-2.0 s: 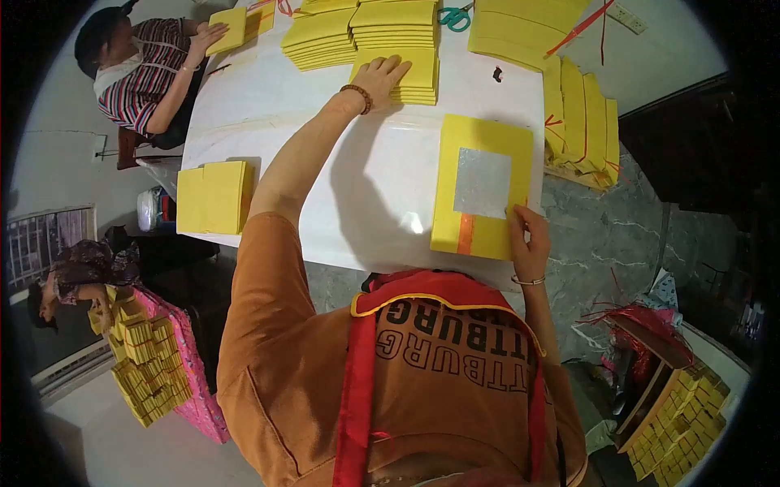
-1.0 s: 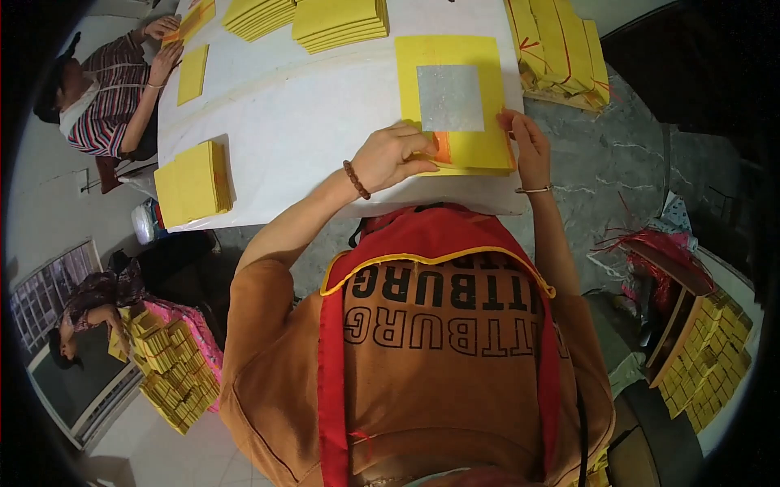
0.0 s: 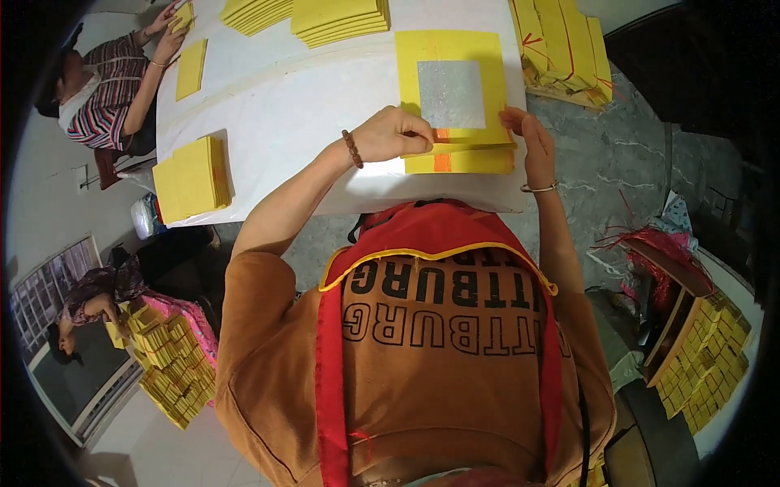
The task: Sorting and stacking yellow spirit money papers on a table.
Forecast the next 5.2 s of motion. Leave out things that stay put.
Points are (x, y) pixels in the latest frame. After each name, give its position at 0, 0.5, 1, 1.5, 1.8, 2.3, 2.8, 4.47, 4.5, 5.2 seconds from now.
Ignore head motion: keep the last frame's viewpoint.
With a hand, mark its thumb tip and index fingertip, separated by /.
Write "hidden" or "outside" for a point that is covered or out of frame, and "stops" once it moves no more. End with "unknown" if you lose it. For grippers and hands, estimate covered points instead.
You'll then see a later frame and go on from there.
bunch of yellow spirit money sheets: (452, 96) (453, 94) (459, 112) (458, 118) (456, 114) (453, 113) (452, 113) (340, 10) (341, 10) (332, 6)
left hand: (424, 146)/(426, 148) (425, 142)/(429, 144) (404, 134)/(432, 114) (417, 132)/(416, 130) (419, 119)/(421, 119) (406, 109)/(397, 96) (459, 179)/(471, 126) (342, 33)/(358, 4) (342, 35)/(358, 3) (421, 145)/(437, 118)
right hand: (526, 117)/(507, 111) (498, 151)/(497, 125) (508, 136)/(508, 120) (492, 141)/(497, 115) (490, 133)/(500, 101) (489, 127)/(500, 100) (485, 138)/(497, 112) (509, 142)/(502, 126) (509, 142)/(502, 127) (498, 140)/(497, 122)

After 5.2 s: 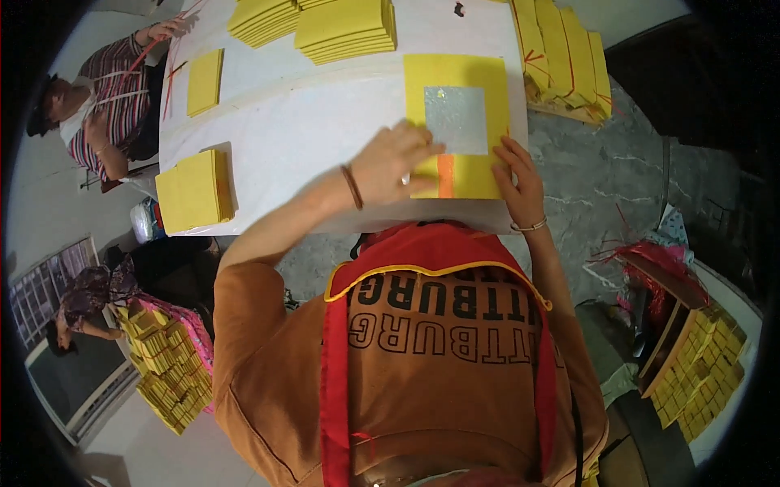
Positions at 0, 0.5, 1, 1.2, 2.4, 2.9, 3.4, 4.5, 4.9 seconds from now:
bunch of yellow spirit money sheets: (456, 124) (458, 124) (457, 122) (460, 127) (456, 145) (454, 143) (454, 146) (348, 16) (351, 22)
left hand: (425, 172)/(442, 145) (431, 176)/(430, 171) (431, 164)/(434, 162) (422, 181)/(438, 149) (420, 151)/(421, 142) (464, 204)/(474, 162) (461, 214)/(471, 171) (344, 34)/(361, 10) (348, 51)/(368, 16)
right hand: (500, 167)/(499, 149) (529, 152)/(503, 148) (506, 166)/(501, 152) (504, 167)/(504, 155) (494, 158)/(502, 140) (493, 154)/(499, 138) (469, 208)/(475, 173) (519, 160)/(512, 148) (514, 160)/(511, 148)

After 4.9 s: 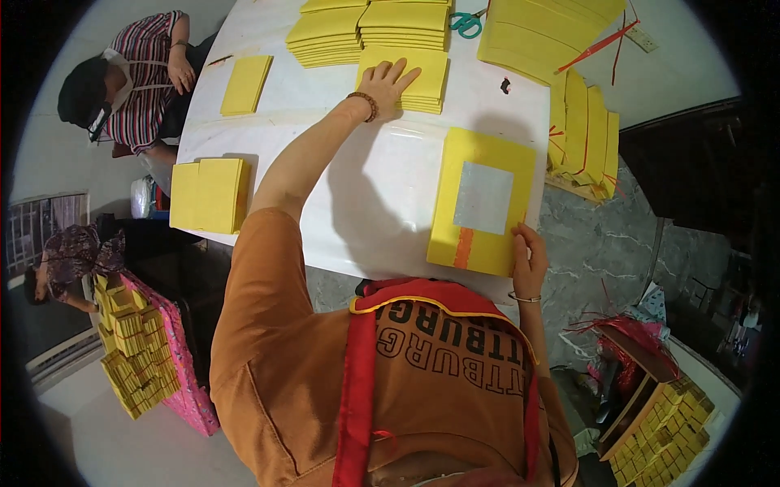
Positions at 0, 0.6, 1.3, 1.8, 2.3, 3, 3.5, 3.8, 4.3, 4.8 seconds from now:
bunch of yellow spirit money sheets: (483, 200) (483, 200) (482, 198) (482, 197) (482, 200) (478, 218) (477, 217) (476, 218) (475, 217) (483, 204)
left hand: (392, 97)/(420, 69) (448, 240)/(470, 218) (450, 240)/(452, 238) (452, 232)/(455, 234) (431, 218)/(459, 210) (443, 218)/(442, 223) (442, 210)/(436, 200) (469, 280)/(491, 243) (469, 274)/(486, 240) (474, 225)/(489, 207)
right hand: (522, 239)/(522, 227) (509, 237)/(514, 223) (530, 226)/(514, 222) (528, 232)/(516, 224) (513, 242)/(515, 234) (508, 241)/(515, 223) (505, 235)/(518, 214) (504, 237)/(516, 215) (477, 275)/(494, 247) (548, 246)/(549, 221)

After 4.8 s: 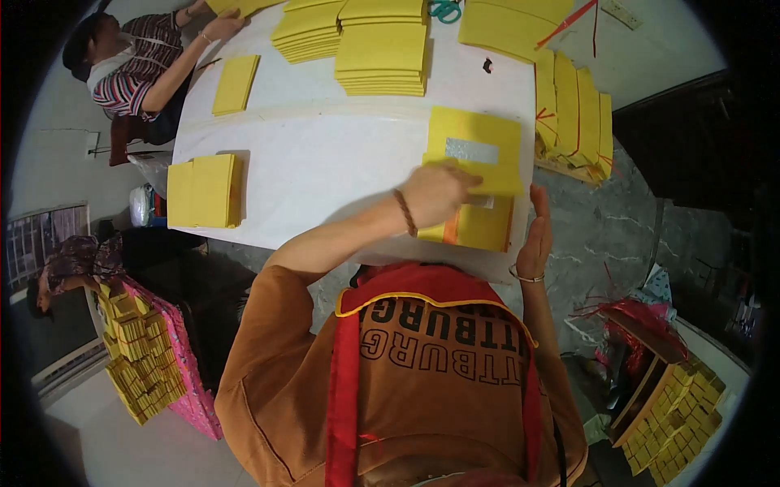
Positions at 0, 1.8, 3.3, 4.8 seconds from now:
bunch of yellow spirit money sheets: (470, 178) (379, 52) stops
bunch of yellow spirit money sheets: hidden (469, 175) (471, 176) (463, 196)
left hand: (464, 200)/(477, 181) (444, 242)/(457, 209) (434, 217)/(452, 193) (460, 255)/(477, 216)
right hand: (541, 217)/(541, 192) (501, 216)/(501, 204) (504, 217)/(508, 203) (495, 212)/(506, 192)

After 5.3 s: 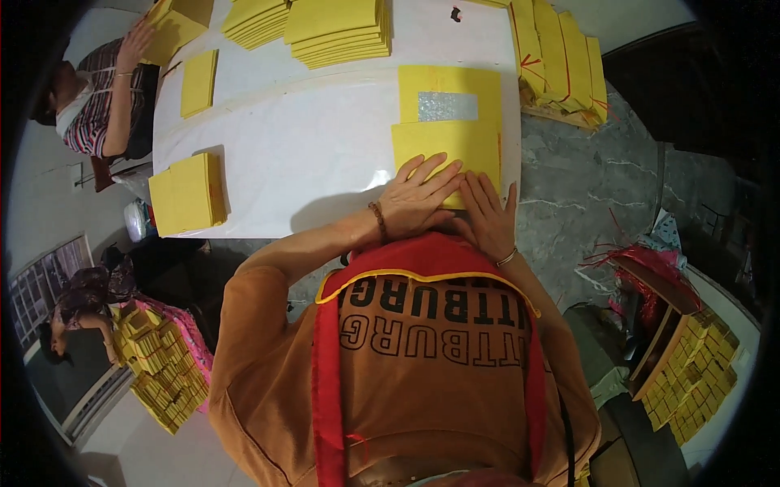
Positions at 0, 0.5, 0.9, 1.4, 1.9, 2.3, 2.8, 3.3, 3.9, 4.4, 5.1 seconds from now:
bunch of yellow spirit money sheets: (446, 156) (445, 148) (337, 1) (339, 19) (338, 17) (338, 15) (338, 12) (341, 6) (339, 10) (340, 10) (332, 20)
left hand: (449, 216)/(458, 176) (440, 168)/(458, 146) (320, 21)/outside (335, 45)/(346, 16) (353, 47)/(345, 16) (349, 42)/(344, 15) (352, 45)/(356, 15) (351, 47)/(352, 15) (338, 42)/(368, 38) (344, 51)/(377, 38) (379, 143)/(374, 125)
right hand: (457, 218)/(463, 184) (542, 164)/(525, 146) (517, 180)/(509, 167) (510, 182)/(502, 170) (511, 181)/(502, 169) (509, 181)/(502, 170) (509, 181)/(502, 169) (505, 180)/(499, 170) (504, 179)/(497, 168) (502, 178)/(497, 168) (511, 159)/(505, 143)

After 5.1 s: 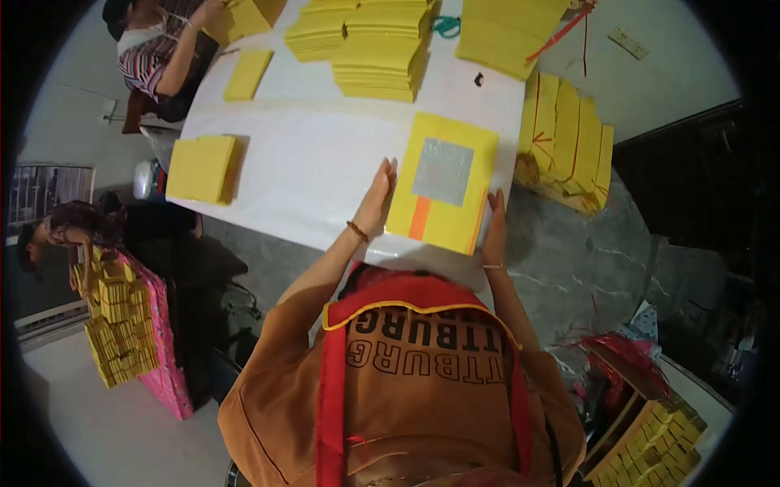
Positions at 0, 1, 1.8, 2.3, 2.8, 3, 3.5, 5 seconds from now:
left hand: (385, 176)/(385, 161) (409, 189)/(404, 168) (413, 225)/(414, 219) (411, 212)/(412, 214) (404, 224)/(425, 202) (397, 200)/(420, 193) (410, 188)/(403, 191) (436, 242)/(452, 203)
right hand: (497, 217)/(496, 204) (492, 214)/(501, 192) (482, 215)/(474, 212) (495, 213)/(476, 209) (473, 222)/(476, 210) (474, 226)/(475, 214) (464, 215)/(469, 200) (452, 221)/(472, 201)

